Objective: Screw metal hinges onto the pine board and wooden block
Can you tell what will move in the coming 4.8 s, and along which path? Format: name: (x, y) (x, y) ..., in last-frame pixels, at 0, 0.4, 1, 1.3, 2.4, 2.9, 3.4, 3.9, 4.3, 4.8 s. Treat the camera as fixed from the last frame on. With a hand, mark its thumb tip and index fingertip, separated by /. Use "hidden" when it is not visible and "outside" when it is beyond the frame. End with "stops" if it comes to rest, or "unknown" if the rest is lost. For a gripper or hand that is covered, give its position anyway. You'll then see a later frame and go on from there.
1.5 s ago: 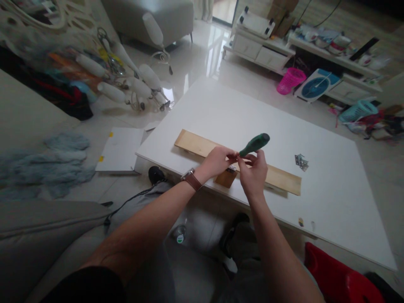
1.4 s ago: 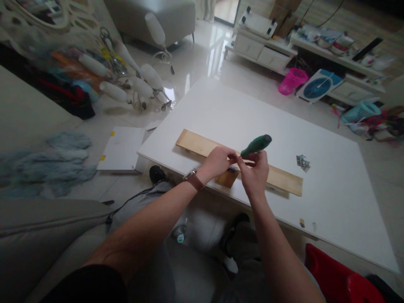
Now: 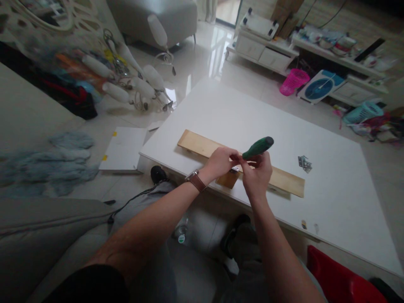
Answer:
green-handled screwdriver: (255, 150) (260, 151) (272, 151) (267, 151) (238, 160) (237, 161) (235, 161) (237, 162) (238, 163) (251, 166)
left hand: (239, 161)/(240, 163) (229, 164)/(235, 164) (232, 164)/(232, 166) (230, 164)/(233, 167) (223, 177)/(219, 177) (222, 177)/(220, 179) (223, 176)/(221, 179) (227, 176)/(223, 182) (230, 172)/(228, 176) (233, 168)/(232, 172)
right hand: (240, 155)/(250, 155) (245, 155)/(252, 150) (254, 156)/(263, 150) (256, 164)/(260, 159) (232, 164)/(233, 167) (232, 164)/(233, 167) (234, 165)/(232, 163) (236, 166)/(234, 166) (236, 167)/(236, 167) (241, 168)/(242, 170)

